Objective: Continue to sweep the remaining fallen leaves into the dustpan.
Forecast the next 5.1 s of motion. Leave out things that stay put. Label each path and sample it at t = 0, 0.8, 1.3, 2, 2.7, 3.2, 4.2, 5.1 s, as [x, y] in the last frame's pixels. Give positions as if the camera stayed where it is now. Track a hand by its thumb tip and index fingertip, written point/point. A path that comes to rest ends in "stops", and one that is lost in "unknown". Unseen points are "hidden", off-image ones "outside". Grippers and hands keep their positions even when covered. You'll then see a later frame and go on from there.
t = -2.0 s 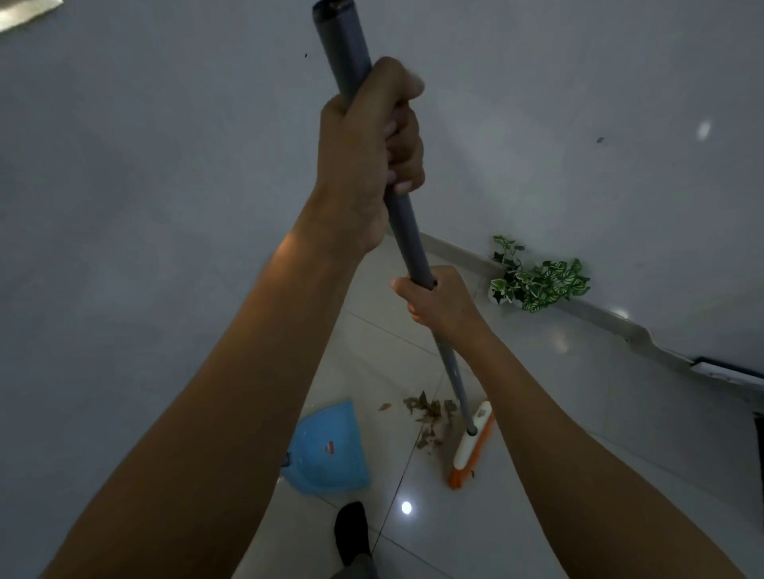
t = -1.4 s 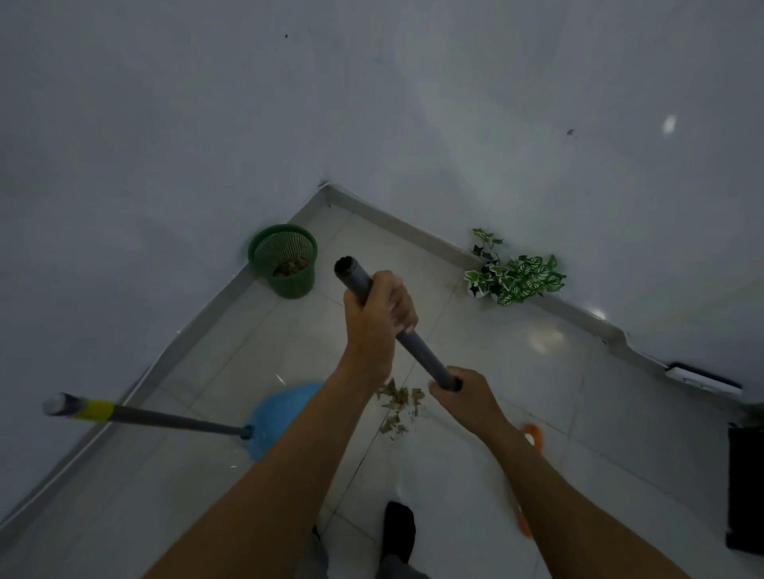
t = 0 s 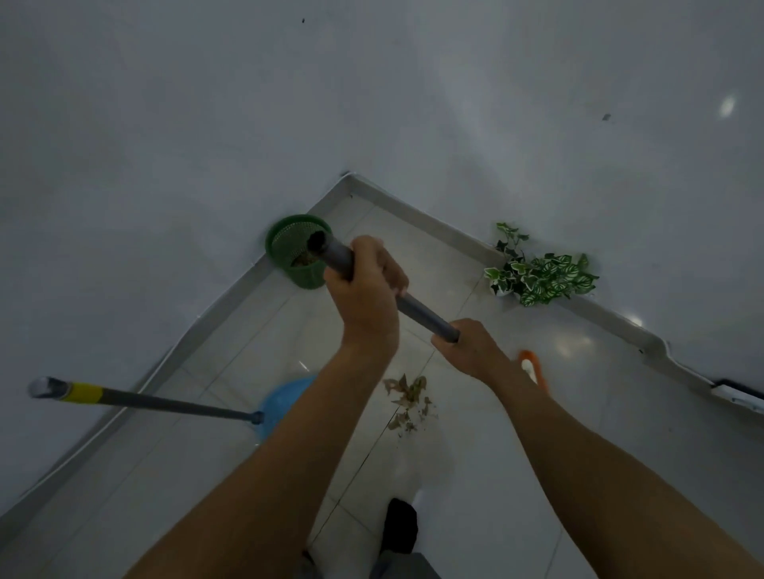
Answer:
orange broom with gray handle: [449, 333] [312, 331] [370, 364] [46, 423] [126, 387] [41, 401] [14, 404] outside
left hand: [384, 241]/[385, 270] [152, 204]/[129, 252] [271, 266]/[260, 305] outside outside outside outside outside
right hand: [436, 338]/[455, 347] [315, 336]/[333, 346] [370, 360]/[380, 373] [148, 389]/[146, 411] [208, 357]/[215, 374] [144, 375]/[140, 391] [137, 375]/[130, 389] [31, 355]/[10, 376]

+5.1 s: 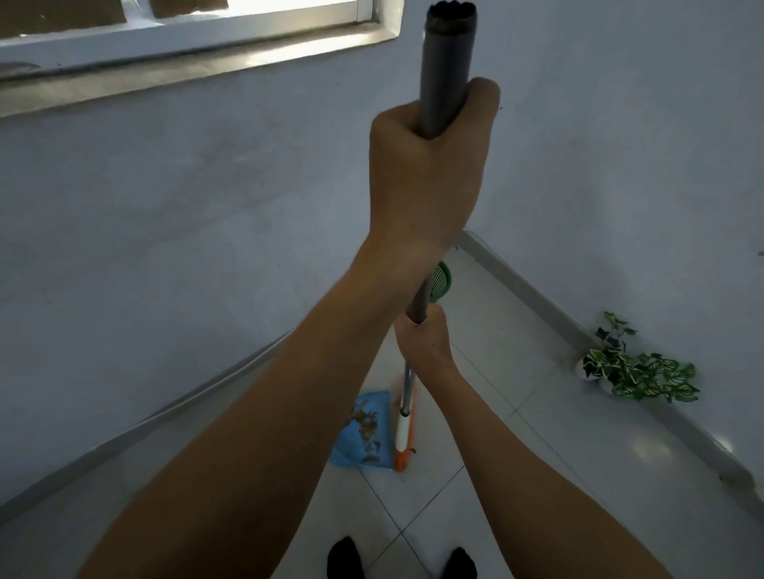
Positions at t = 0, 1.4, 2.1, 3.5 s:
orange broom with gray handle: [418, 310] [434, 272] [460, 355] [368, 364]
left hand: [478, 110]/[458, 154] [482, 119]/[465, 141] [451, 270]/[453, 309] [337, 259]/[329, 309]
right hand: [398, 314]/[414, 326] [419, 274]/[423, 289] [434, 361]/[452, 367] [360, 362]/[375, 370]

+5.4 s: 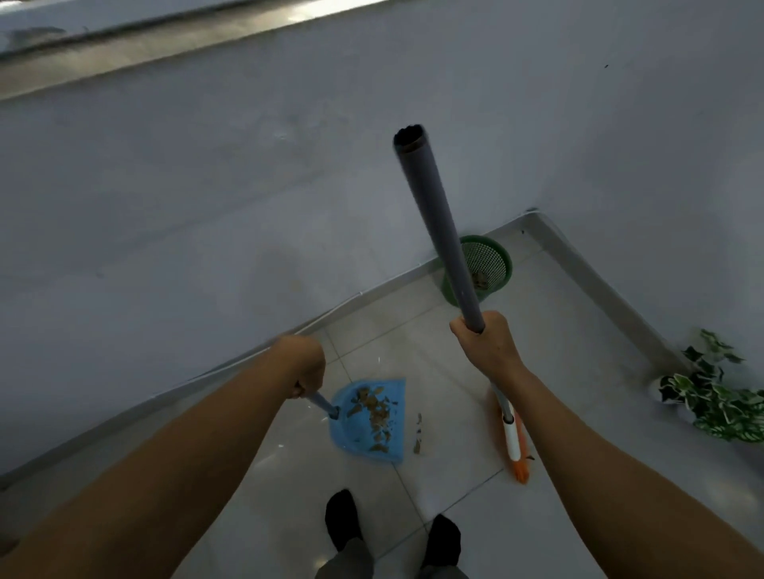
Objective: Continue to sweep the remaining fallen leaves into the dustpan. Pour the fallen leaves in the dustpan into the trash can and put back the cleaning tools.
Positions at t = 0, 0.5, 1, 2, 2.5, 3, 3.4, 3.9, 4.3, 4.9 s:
orange broom with gray handle: [474, 320] [374, 325] [436, 296] [368, 389] [292, 361] [376, 320] [349, 365] [321, 355] [420, 347] [558, 364]
blue long-handled dustpan: hidden [350, 422] [344, 429] [317, 440] [320, 441] [310, 439] [314, 438] [303, 438] [316, 441] [360, 432]
pile of dry brown leaves: hidden [349, 415] [342, 425] [307, 444] [289, 450] [287, 448] [289, 447] [279, 447] [302, 460] [373, 470]
right hand: [454, 326]/[473, 336] [355, 328]/[368, 342] [403, 296]/[401, 314] [356, 385]/[358, 410] [273, 358]/[279, 382] [346, 315]/[341, 336] [334, 363]/[336, 385] [292, 355]/[291, 376] [380, 342]/[386, 367] [516, 363]/[522, 383]

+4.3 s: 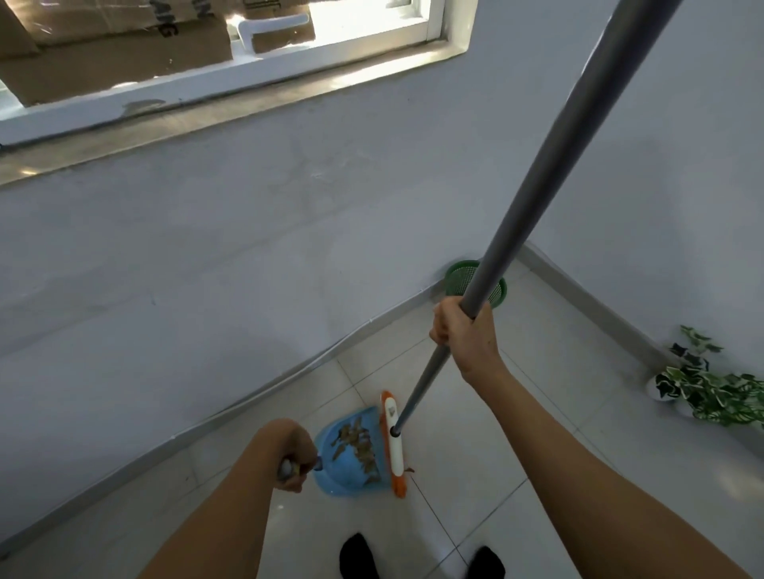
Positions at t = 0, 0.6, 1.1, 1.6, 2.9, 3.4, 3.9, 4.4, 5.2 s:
orange broom with gray handle: [472, 306] [574, 318] [645, 309] [757, 317] outside outside [756, 195] [756, 202] [748, 204]
blue long-handled dustpan: [350, 454] [422, 445] [496, 386] [582, 388] [696, 257] [651, 238] [631, 230] [636, 221] [633, 224]
pile of dry brown leaves: [358, 446] [426, 438] [501, 378] [588, 385] [703, 268] [659, 255] [632, 251] [472, 299] [472, 299]
left hand: [294, 468]/[294, 480] [356, 483]/[361, 490] [445, 451]/[458, 459] [542, 456]/[560, 464] [714, 350]/[729, 350] [700, 341]/[685, 342] [677, 348]/[645, 325] [678, 350]/[651, 321] [676, 356]/[645, 335]
right hand: [438, 309]/[448, 323] [541, 323]/[549, 335] [613, 314]/[626, 325] [716, 319]/[742, 336] outside [754, 198]/[758, 206] [740, 203]/[755, 208] [734, 210]/[763, 214] [732, 213]/[746, 217]

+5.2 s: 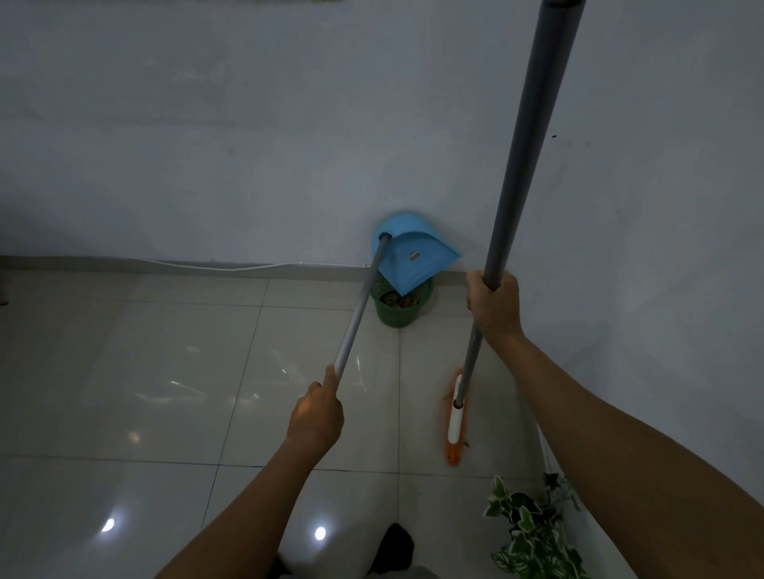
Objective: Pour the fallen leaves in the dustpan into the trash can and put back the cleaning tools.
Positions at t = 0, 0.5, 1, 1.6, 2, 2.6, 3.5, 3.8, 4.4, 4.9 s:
orange broom with gray handle: [492, 281] [482, 291] [383, 363] outside outside hidden hidden hidden hidden hidden
blue long-handled dustpan: [409, 251] [416, 239] [418, 279] [377, 427] [368, 566] outside outside outside outside outside
left hand: [334, 396]/[328, 359] [295, 351]/[300, 337] [183, 327]/[197, 332] [126, 437]/[122, 443] outside outside outside outside outside unknown
right hand: [469, 280]/[475, 292] [459, 286]/[462, 299] [367, 341]/[357, 361] outside outside unknown

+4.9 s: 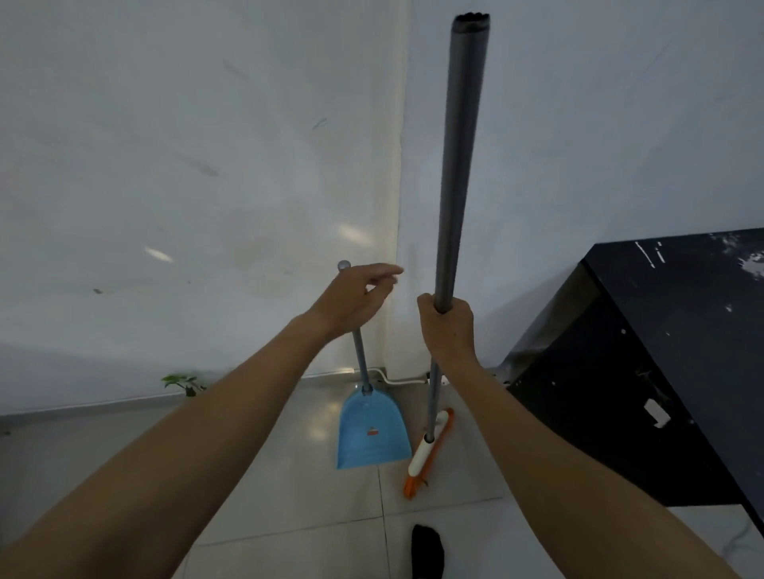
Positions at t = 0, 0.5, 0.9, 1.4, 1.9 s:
orange broom with gray handle: [443, 303] [390, 292] [375, 287] [370, 258] [378, 259]
left hand: [388, 278]/[400, 268] [394, 191]/[387, 168] [380, 203]/[381, 185] [368, 174]/[362, 162] [374, 199]/[372, 179]
right hand: [422, 296]/[427, 316] [375, 278]/[376, 308] [358, 289]/[366, 299] [363, 264]/[370, 267] [372, 260]/[377, 254]

